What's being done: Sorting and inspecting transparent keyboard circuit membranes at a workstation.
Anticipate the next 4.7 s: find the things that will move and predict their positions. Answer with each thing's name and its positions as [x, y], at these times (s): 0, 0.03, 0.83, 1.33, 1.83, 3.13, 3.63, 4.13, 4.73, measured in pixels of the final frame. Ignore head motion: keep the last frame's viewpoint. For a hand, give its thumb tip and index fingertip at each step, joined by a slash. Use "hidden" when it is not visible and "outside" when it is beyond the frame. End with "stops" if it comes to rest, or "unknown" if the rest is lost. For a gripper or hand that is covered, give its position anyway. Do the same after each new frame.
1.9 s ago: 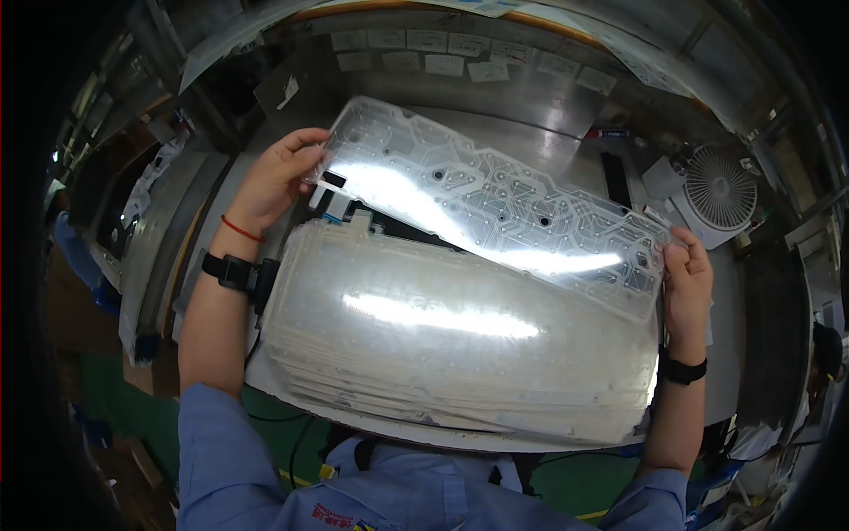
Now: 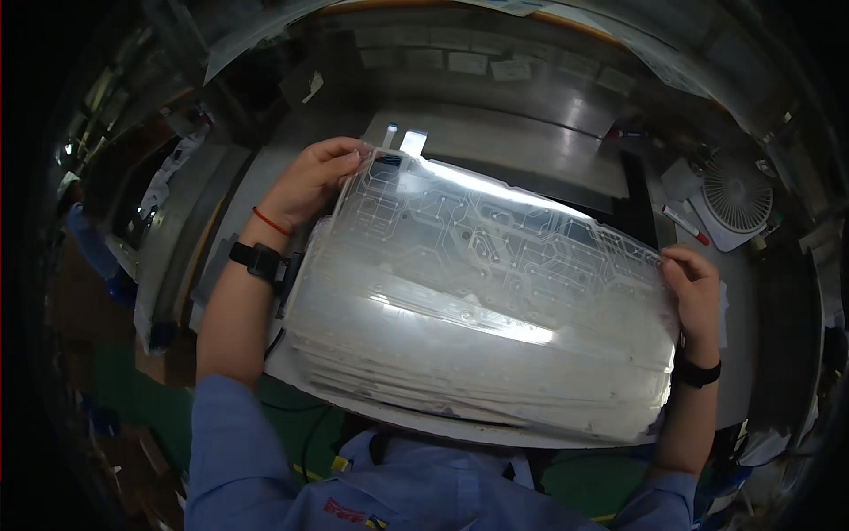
transparent keyboard circuit membrane: [504, 250] [504, 246] [533, 163] [525, 207] [503, 149] hidden hidden hidden hidden
transparent keyboard circuit membrane: hidden hidden hidden hidden [506, 267] [516, 188] [520, 194] [504, 147] [502, 150]
left hand: [357, 157]/[369, 154] [357, 156]/[369, 155] [327, 129]/[344, 133] [356, 150]/[366, 143] [337, 131]/[350, 125] [349, 143]/[362, 143] [350, 131]/[367, 125] [341, 136]/[355, 130] [346, 140]/[361, 136]
right hand: [665, 263]/[662, 252] [666, 262]/[663, 251] [695, 245]/[682, 245] [695, 244]/[692, 225] [657, 266]/[648, 256] [688, 243]/[677, 242] [691, 245]/[695, 216] [681, 243]/[679, 222] [664, 262]/[660, 247]

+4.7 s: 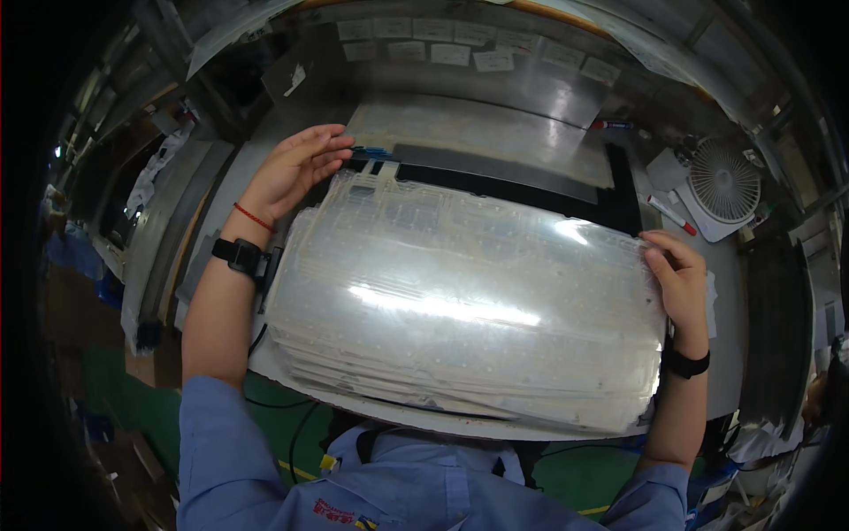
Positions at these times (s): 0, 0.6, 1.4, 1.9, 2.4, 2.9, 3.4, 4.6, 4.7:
transparent keyboard circuit membrane: [491, 252] [495, 209] [501, 186] [498, 172] [483, 141] hidden hidden hidden hidden
transparent keyboard circuit membrane: hidden hidden hidden hidden [493, 250] [499, 218] [499, 174] [479, 139] [479, 139]
left hand: [326, 132]/[342, 129] [339, 154]/[352, 158] [317, 125]/[337, 129] [325, 134]/[339, 126] [323, 130]/[339, 127] [344, 160]/[353, 164] [323, 131]/[337, 135] [322, 126]/[336, 121] [324, 129]/[337, 124]
right hand: [650, 251]/[646, 237] [668, 236]/[663, 222] [680, 235]/[676, 219] [671, 235]/[674, 207] [649, 250]/[644, 236] [670, 234]/[663, 225] [681, 232]/[669, 234] [642, 255]/[635, 244] [642, 256]/[635, 245]

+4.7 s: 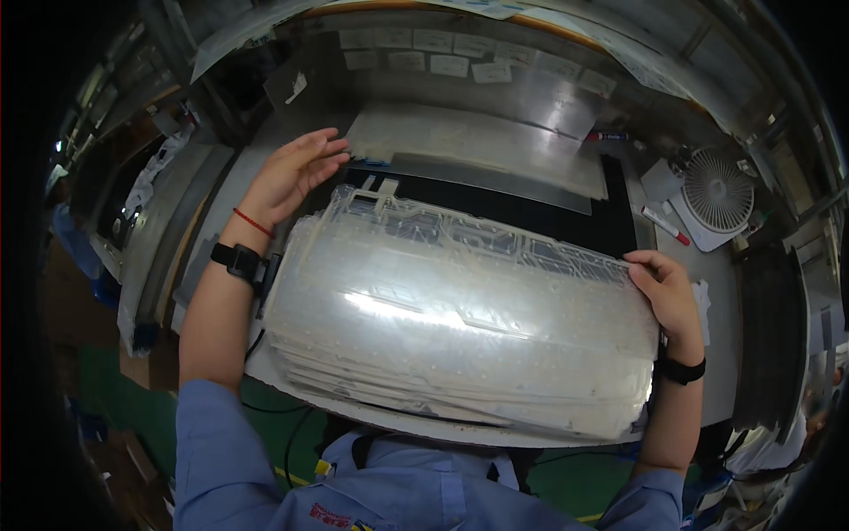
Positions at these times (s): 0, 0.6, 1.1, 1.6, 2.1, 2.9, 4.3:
transparent keyboard circuit membrane: [480, 265] [484, 249] [483, 257] [486, 252] [487, 225] [504, 180] [481, 145]
transparent keyboard circuit membrane: hidden hidden hidden hidden hidden [484, 270] [493, 228]
left hand: [324, 137]/[337, 133] [335, 148]/[351, 151] [344, 150]/[344, 141] [342, 148]/[339, 135] [343, 164]/[349, 176] [308, 130]/[328, 134] [342, 165]/[356, 168]
right hand: [635, 266]/[628, 255] [654, 255]/[651, 244] [652, 254]/[649, 243] [654, 253]/[651, 243] [662, 247]/[657, 237] [684, 242]/[670, 243] [657, 250]/[654, 241]

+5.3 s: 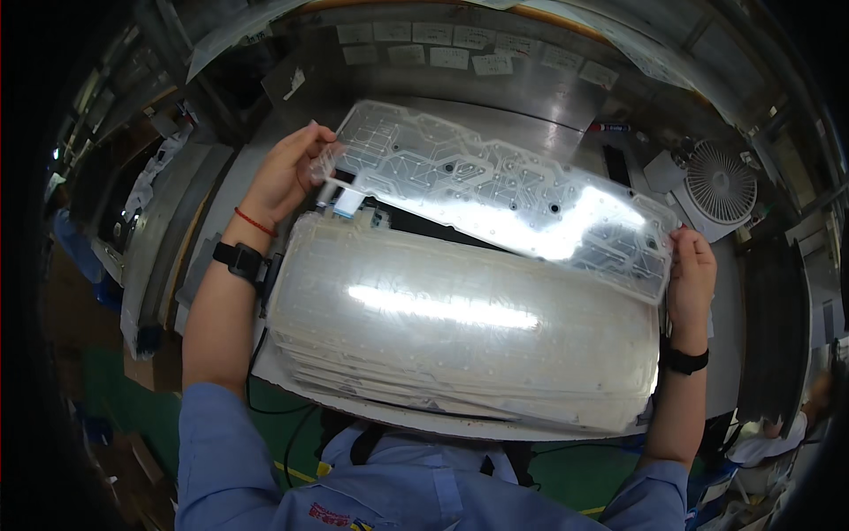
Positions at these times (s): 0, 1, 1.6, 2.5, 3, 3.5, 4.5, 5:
transparent keyboard circuit membrane: [496, 196] [479, 147] [479, 147] [479, 147] [479, 147] hidden hidden hidden
transparent keyboard circuit membrane: hidden hidden [482, 271] [480, 244] [489, 234] [496, 186] [502, 197] [479, 147]
left hand: [318, 131]/[331, 134] [320, 133]/[337, 130] [331, 138]/[355, 143] [340, 145]/[353, 144] [340, 149]/[352, 155] [319, 132]/[330, 132] [333, 142]/[347, 142] [320, 130]/[335, 126]
right hand: [682, 231]/[673, 225] [626, 281]/[639, 275] [653, 262]/[656, 269] [643, 252]/[634, 248] [656, 238]/[646, 236] [671, 235]/[660, 236] [671, 237]/[673, 210] [633, 269]/[626, 251]

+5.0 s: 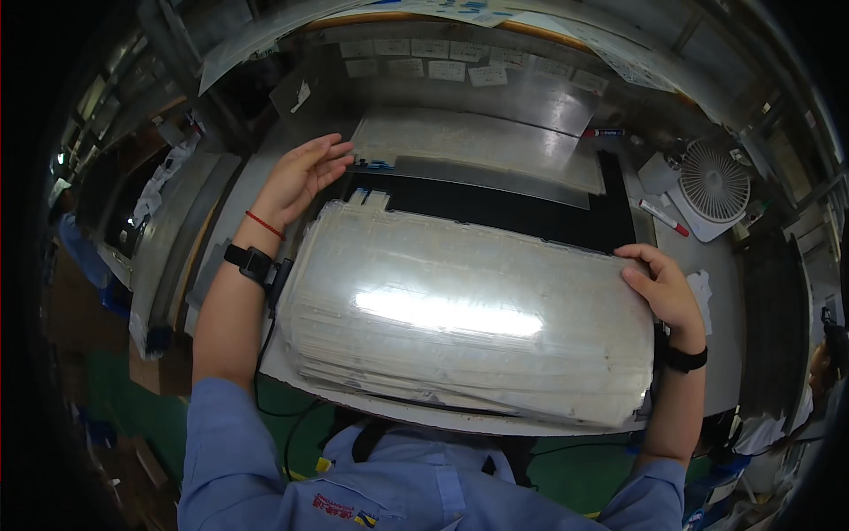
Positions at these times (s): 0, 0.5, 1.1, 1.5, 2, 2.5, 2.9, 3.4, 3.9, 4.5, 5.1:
transparent keyboard circuit membrane: [478, 276] [485, 263] [489, 194] [498, 165] [496, 203] [474, 150] [474, 150] [474, 150] [474, 150] hidden hidden
transparent keyboard circuit membrane: hidden hidden hidden hidden hidden [480, 287] [482, 274] [484, 251] [491, 228] [500, 170] [497, 198]
left hand: [325, 141]/[340, 136] [333, 144]/[355, 149] [337, 149]/[350, 152] [316, 134]/[332, 143] [343, 161]/[358, 157] [323, 142]/[338, 139] [329, 147]/[348, 147] [341, 169]/[355, 156] [343, 166]/[352, 165] [304, 136]/[322, 136] [338, 154]/[351, 151]
right hand: [627, 268]/[620, 251] [643, 251]/[639, 237] [661, 234]/[650, 232] [683, 232]/[666, 232] [666, 238]/[667, 216] [626, 271]/[619, 262] [639, 259]/[635, 254] [645, 249]/[641, 246] [657, 237]/[650, 230] [677, 235]/[663, 235] [662, 238]/[667, 209]

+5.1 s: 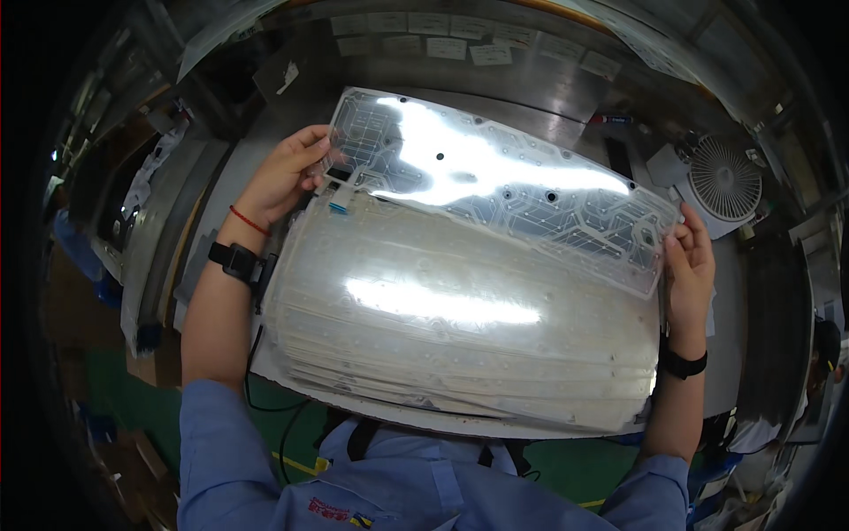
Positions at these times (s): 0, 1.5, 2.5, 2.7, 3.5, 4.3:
transparent keyboard circuit membrane: [497, 186] [485, 133] hidden hidden hidden hidden
transparent keyboard circuit membrane: hidden [492, 219] [494, 197] [499, 199] [478, 141] hidden
transparent keyboard circuit membrane: hidden hidden hidden hidden [484, 271] [491, 182]
right hand: [672, 237]/[678, 205] [662, 240]/[657, 234] [677, 233]/[674, 213] [674, 234]/[676, 210] [642, 253]/[638, 249] [671, 232]/[658, 231]

